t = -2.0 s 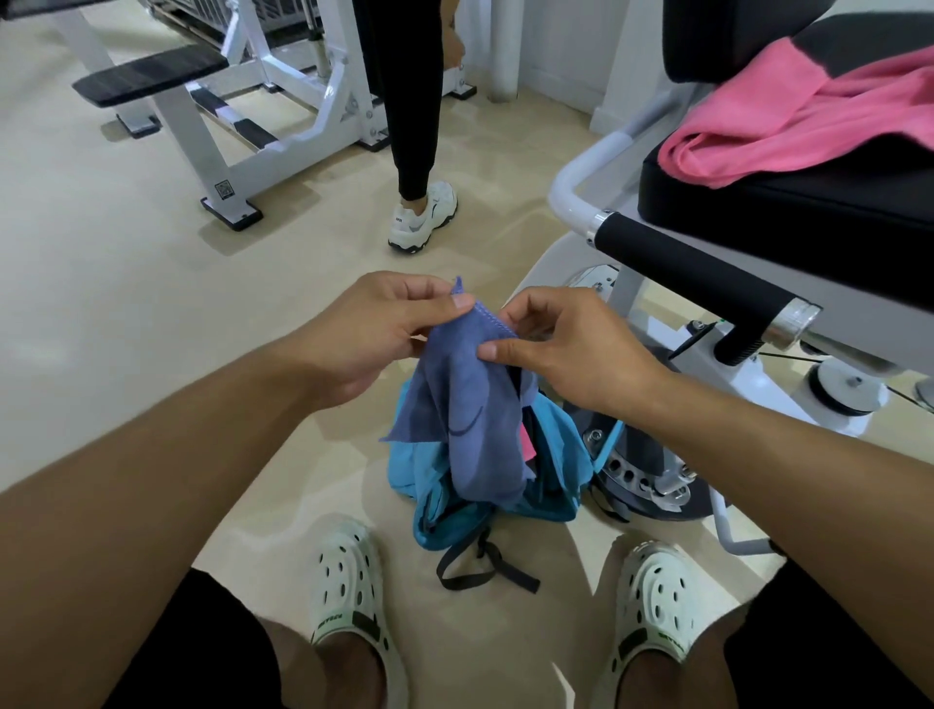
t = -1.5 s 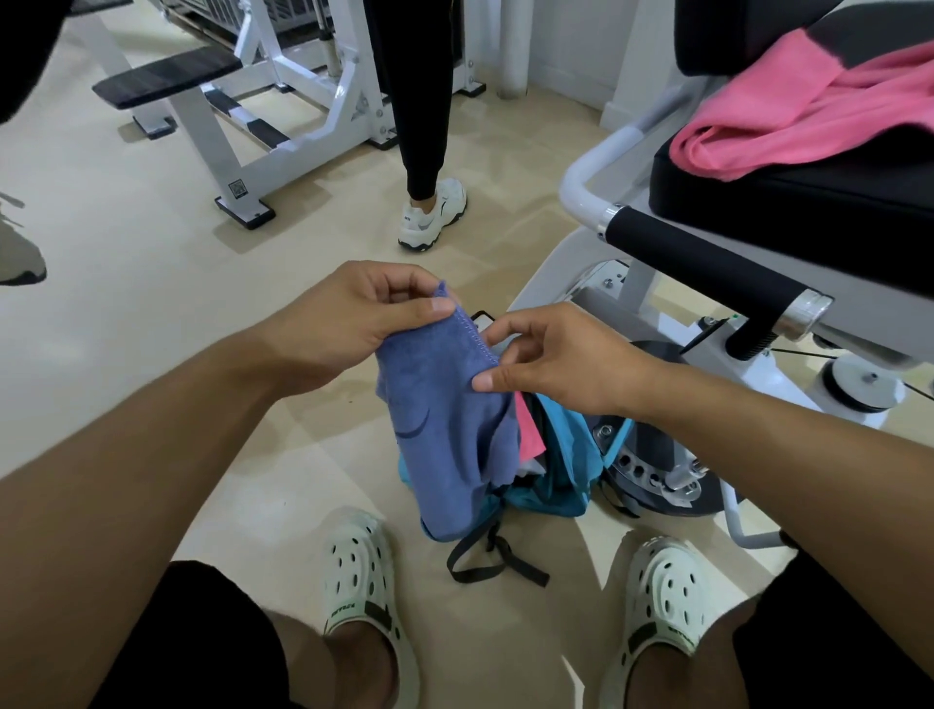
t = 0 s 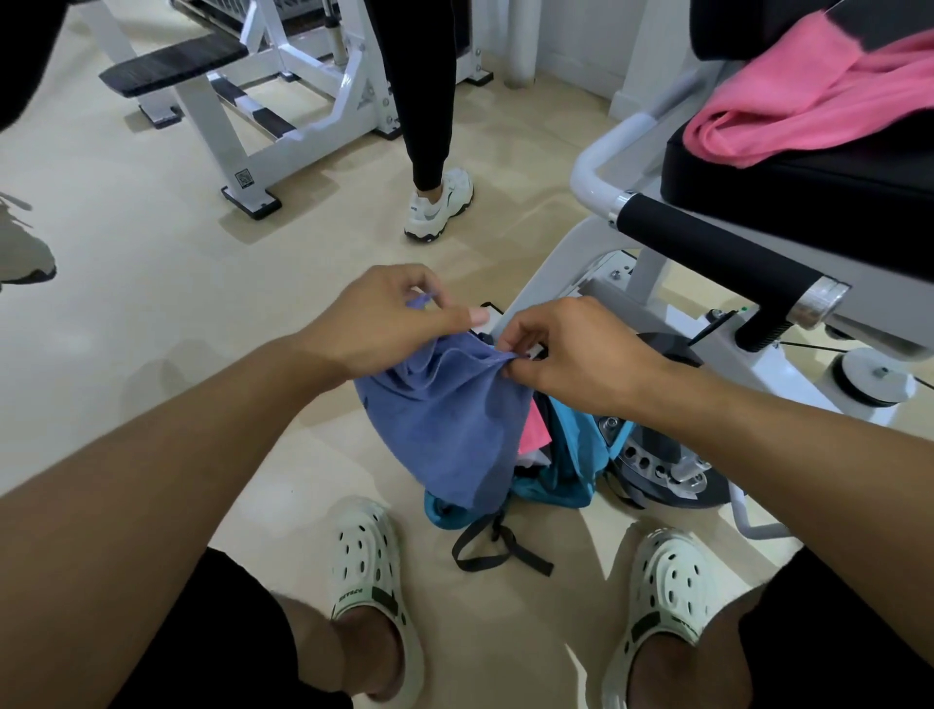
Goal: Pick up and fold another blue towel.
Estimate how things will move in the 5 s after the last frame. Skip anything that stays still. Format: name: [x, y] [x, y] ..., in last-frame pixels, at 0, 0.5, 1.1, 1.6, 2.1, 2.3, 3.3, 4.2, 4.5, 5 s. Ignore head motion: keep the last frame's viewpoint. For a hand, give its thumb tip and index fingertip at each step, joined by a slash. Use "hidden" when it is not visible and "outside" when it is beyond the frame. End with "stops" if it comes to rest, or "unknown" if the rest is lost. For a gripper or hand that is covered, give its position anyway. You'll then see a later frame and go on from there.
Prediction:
blue towel: [450, 412] [459, 418] [424, 400] [432, 408] [451, 368] [445, 375] [467, 399] [486, 407] [470, 393] [468, 377]
left hand: [490, 312]/[454, 318] [472, 372]/[452, 364] [435, 338]/[411, 335] [432, 352]/[408, 346] [365, 248]/[372, 304] [348, 245]/[315, 313] [460, 313]/[473, 309] [507, 345]/[509, 325] [458, 305]/[471, 315] [430, 288]/[431, 312]
right hand: [511, 362]/[502, 362] [533, 352]/[508, 345] [518, 352]/[505, 358] [514, 348]/[527, 326] [539, 278]/[555, 285] [569, 308]/[568, 321] [485, 345]/[481, 330] [496, 318]/[503, 320] [508, 365]/[525, 349] [515, 336]/[536, 298]

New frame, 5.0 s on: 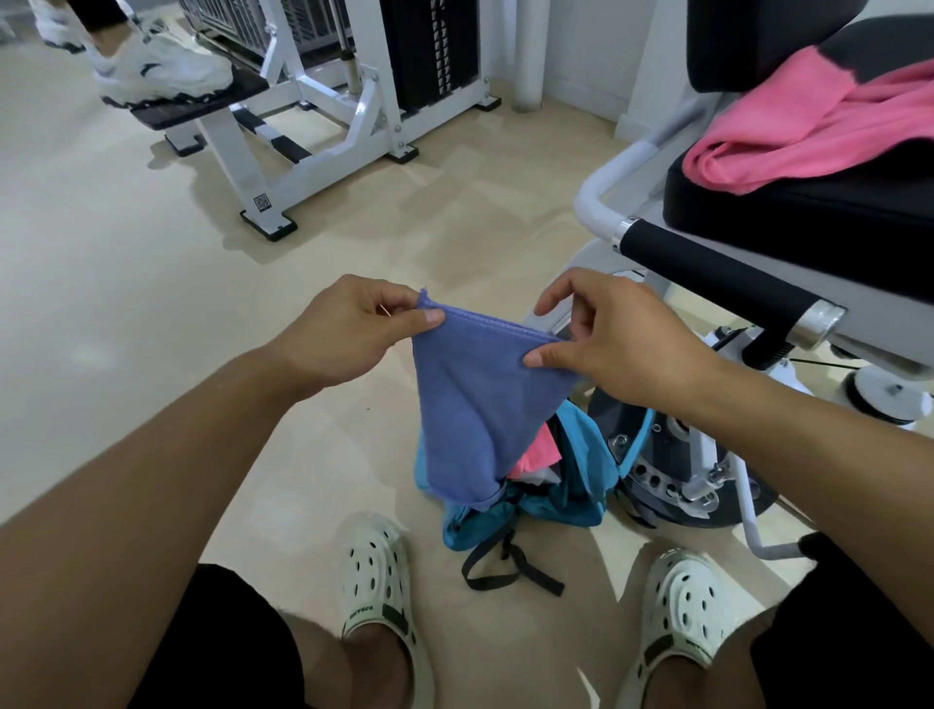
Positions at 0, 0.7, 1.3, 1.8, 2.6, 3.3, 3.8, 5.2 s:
blue towel: [477, 396] [434, 409] [460, 412] [453, 413] [461, 419] [466, 417] [461, 422] [454, 421]
left hand: [440, 311]/[441, 334] [432, 354]/[470, 312] [420, 344]/[445, 341] [477, 332]/[474, 335] [481, 325]/[486, 349] [473, 322]/[490, 343] [490, 365]/[485, 339] [462, 361]/[450, 351]
right hand: [523, 356]/[543, 319] [511, 406]/[508, 373] [483, 391]/[496, 388] [478, 349]/[507, 328] [494, 345]/[502, 329] [492, 350]/[504, 349] [486, 364]/[500, 352] [496, 419]/[509, 403]

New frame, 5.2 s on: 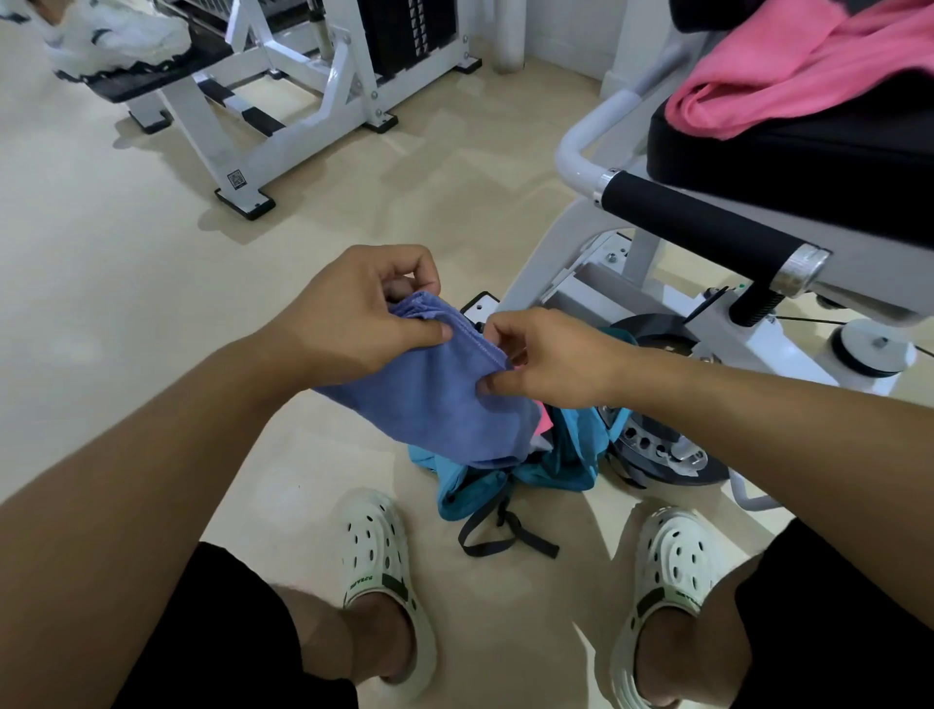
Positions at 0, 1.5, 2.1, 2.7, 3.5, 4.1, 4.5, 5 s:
blue towel: [438, 389] [423, 378] [429, 385] [421, 387] [429, 366] [452, 413] [442, 394] [452, 403]
left hand: [442, 326]/[428, 316] [424, 307]/[399, 301] [438, 318]/[409, 308] [425, 315]/[397, 308] [371, 300]/[374, 288] [483, 382]/[459, 373] [497, 328]/[469, 339] [482, 319]/[475, 341]
right hand: [481, 385]/[494, 369] [464, 358]/[475, 340] [465, 375]/[476, 347] [469, 370]/[484, 375] [502, 369]/[488, 362] [502, 379]/[508, 328] [495, 338]/[503, 303] [494, 331]/[497, 322]

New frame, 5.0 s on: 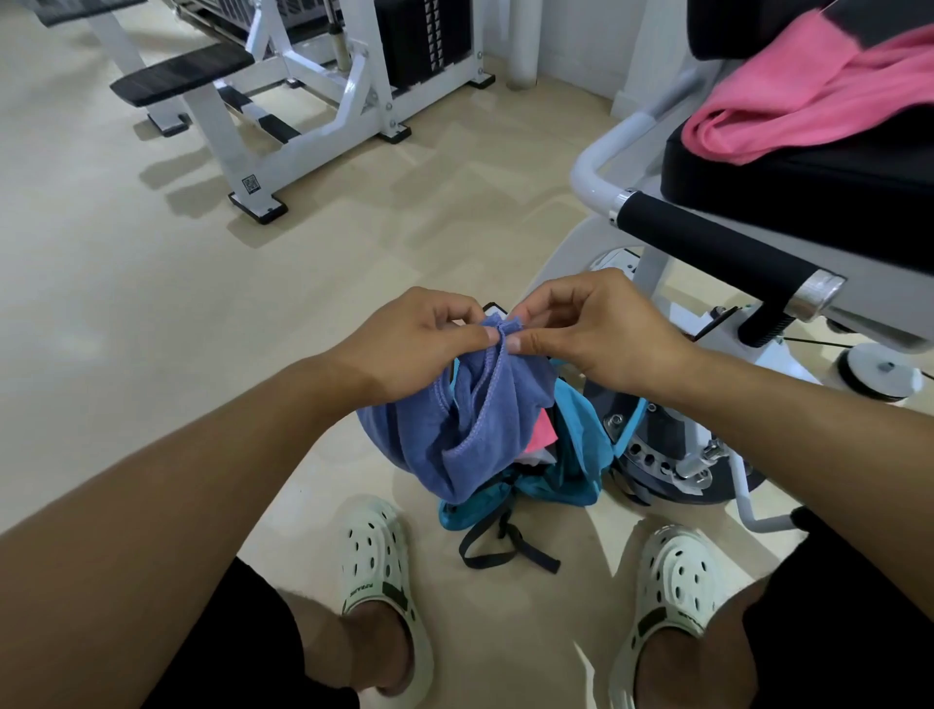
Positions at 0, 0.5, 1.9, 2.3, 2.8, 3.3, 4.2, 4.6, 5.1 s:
blue towel: [464, 414] [460, 415] [454, 421] [457, 417] [451, 429] [437, 349] [469, 423] [472, 385] [444, 375]
left hand: [496, 331]/[488, 353] [490, 324]/[483, 355] [486, 330]/[479, 356] [485, 332]/[487, 351] [491, 386]/[493, 381] [401, 316]/[363, 345] [513, 372]/[512, 356] [481, 356]/[477, 331] [456, 319]/[441, 316]
right hand: [507, 344]/[511, 334] [508, 338]/[512, 325] [502, 333]/[508, 327] [505, 324]/[511, 321] [497, 368]/[497, 358] [563, 317]/[561, 317] [493, 336]/[514, 328] [534, 321]/[521, 335] [524, 367]/[522, 360]

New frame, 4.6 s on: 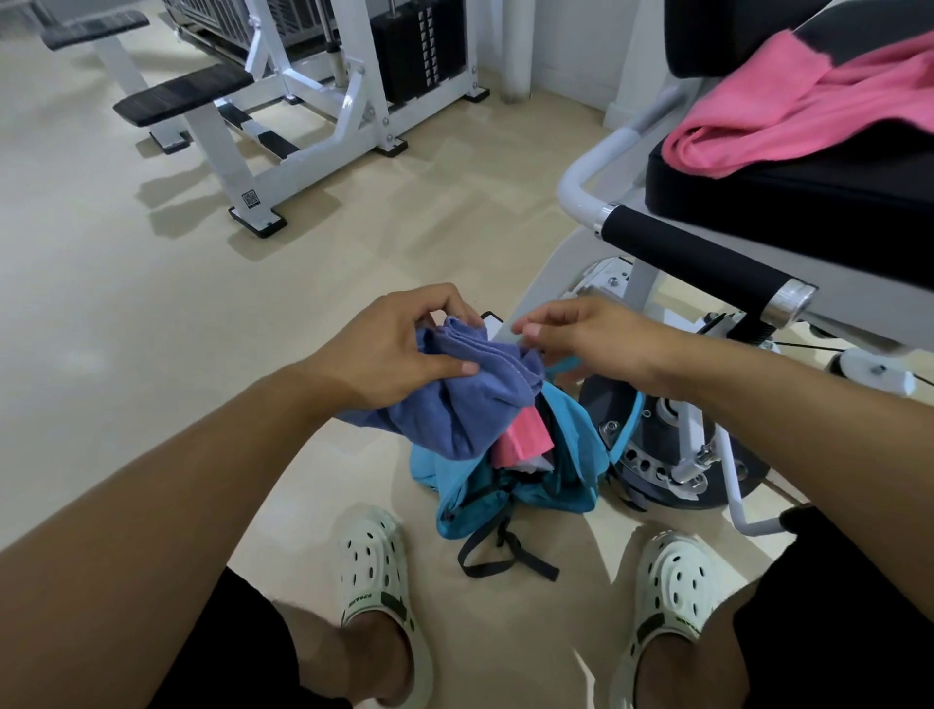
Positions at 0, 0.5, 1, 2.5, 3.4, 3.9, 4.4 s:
blue towel: [464, 395] [436, 386] [426, 392] [429, 400] [442, 370] [430, 391] [439, 403]
left hand: [472, 367]/[467, 342] [448, 331]/[433, 328] [434, 314]/[417, 329] [431, 324]/[428, 343] [410, 323]/[422, 329] [410, 330]/[422, 335] [388, 350]/[401, 340]
right hand: [523, 331]/[512, 344] [514, 376]/[512, 370] [507, 364]/[478, 369] [514, 395]/[522, 386] [517, 370]/[506, 353] [511, 374]/[509, 356] [507, 368]/[535, 383]

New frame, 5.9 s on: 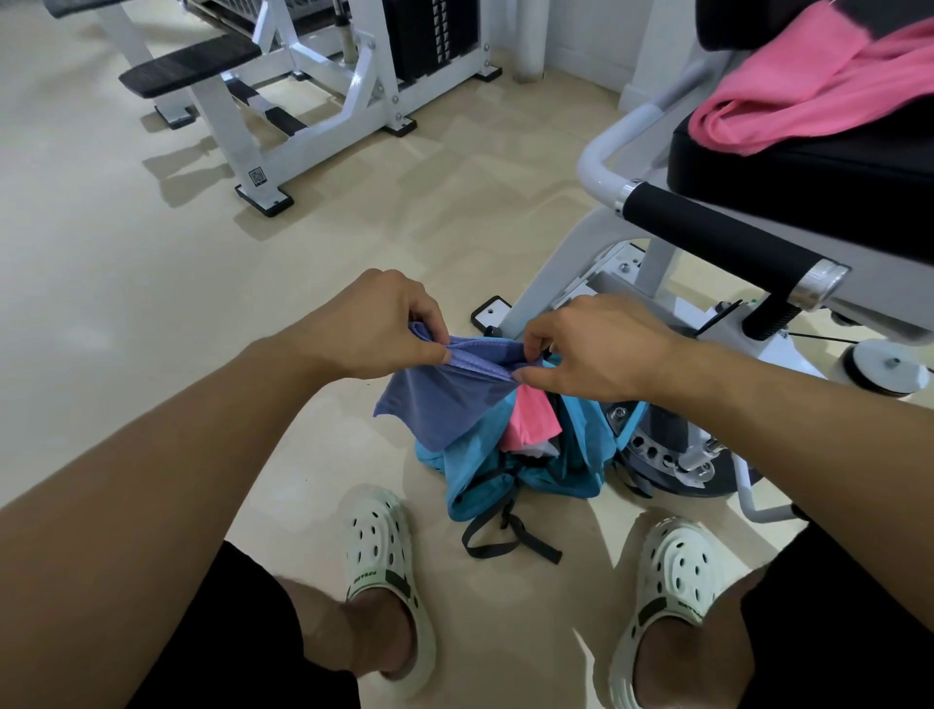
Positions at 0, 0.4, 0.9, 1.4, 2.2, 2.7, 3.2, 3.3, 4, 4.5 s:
blue towel: [445, 386] [451, 391] [451, 386] [441, 388] [467, 394] [483, 417] [484, 408] [500, 397] [504, 396] [510, 334]
left hand: [449, 352]/[446, 348] [461, 367]/[442, 352] [453, 323]/[441, 337] [442, 329]/[419, 334] [452, 332]/[451, 339] [493, 390]/[485, 336] [507, 397]/[480, 361] [492, 416]/[476, 384] [452, 394]/[448, 412] [400, 295]/[402, 309]
right hand: [512, 367]/[527, 352] [524, 353]/[537, 351] [520, 352]/[543, 350] [517, 361]/[538, 345] [516, 353]/[532, 353] [493, 366]/[505, 361] [492, 355]/[529, 355] [503, 331]/[539, 335] [580, 284]/[570, 301] [619, 279]/[619, 297]

